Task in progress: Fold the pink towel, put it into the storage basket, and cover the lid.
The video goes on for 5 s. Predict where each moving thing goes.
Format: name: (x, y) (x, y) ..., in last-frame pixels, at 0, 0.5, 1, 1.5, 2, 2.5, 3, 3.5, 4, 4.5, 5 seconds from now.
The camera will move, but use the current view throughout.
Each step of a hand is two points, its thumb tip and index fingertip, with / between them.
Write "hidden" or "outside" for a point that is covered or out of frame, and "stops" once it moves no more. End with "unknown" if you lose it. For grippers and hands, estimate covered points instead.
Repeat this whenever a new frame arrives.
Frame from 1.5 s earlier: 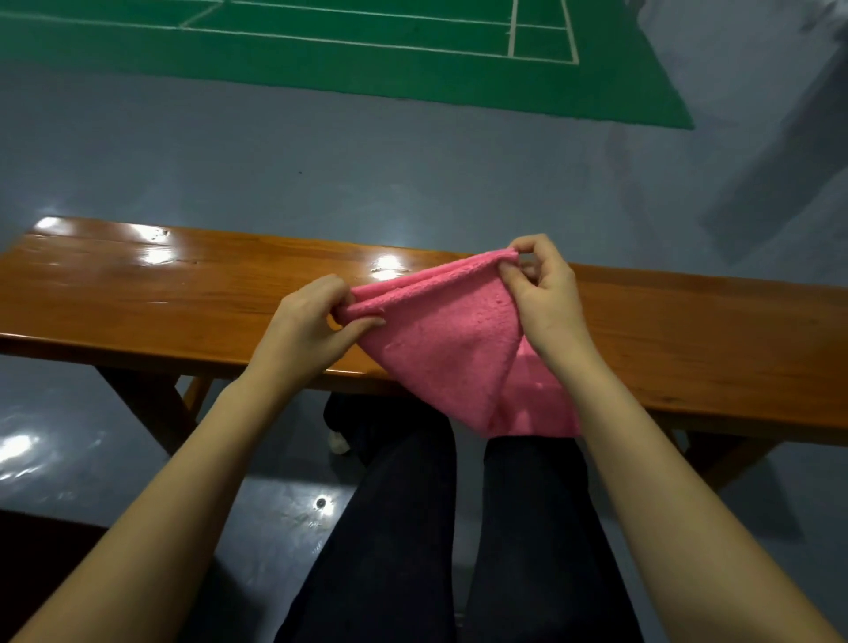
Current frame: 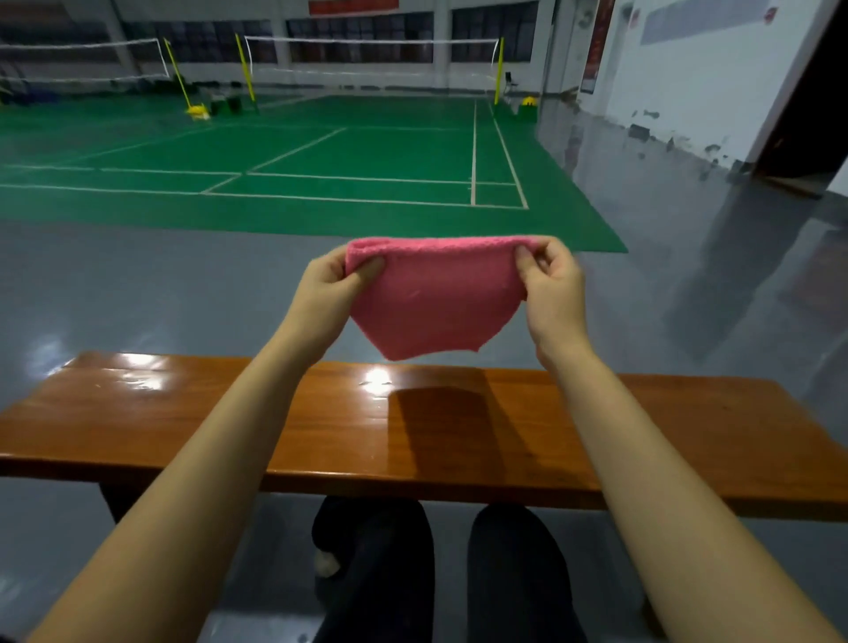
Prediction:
pink towel: (437, 292) (430, 451) (428, 431) (427, 432) (427, 431) (427, 434) (597, 450) outside hidden outside outside
left hand: (380, 257)/(393, 250) (391, 450)/(401, 447) (389, 383)/(385, 392) (393, 375)/(379, 386) (403, 411)/(369, 416) (405, 397)/(400, 407) (561, 403)/(566, 400) outside outside outside outside
right hand: (520, 245)/(509, 247) (487, 441)/(483, 444) (473, 381)/(473, 385) (465, 382)/(470, 385) (453, 413)/(487, 413) (454, 402)/(450, 409) (660, 434)/(659, 431) outside unknown

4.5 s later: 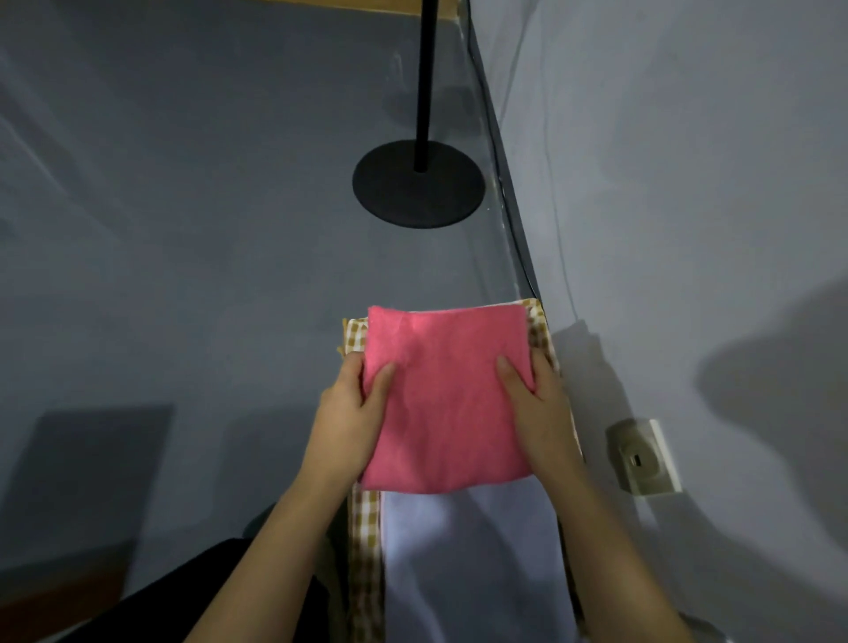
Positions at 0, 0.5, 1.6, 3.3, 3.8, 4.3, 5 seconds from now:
pink towel: (447, 398) (456, 390) (449, 397) (428, 422) (428, 422) hidden hidden
woven wicker basket lid: hidden hidden hidden (296, 473) (208, 516) (417, 536) (463, 472)
left hand: (390, 362)/(385, 372) (411, 361)/(404, 366) (417, 394)/(412, 397) (332, 606)/(357, 594) outside outside (451, 566)/(439, 506)
right hand: (502, 351)/(513, 326) (502, 354)/(506, 341) (487, 385)/(485, 388) (338, 615)/(332, 603) (284, 635)/(298, 597) (440, 579)/(438, 510) (501, 545)/(520, 499)

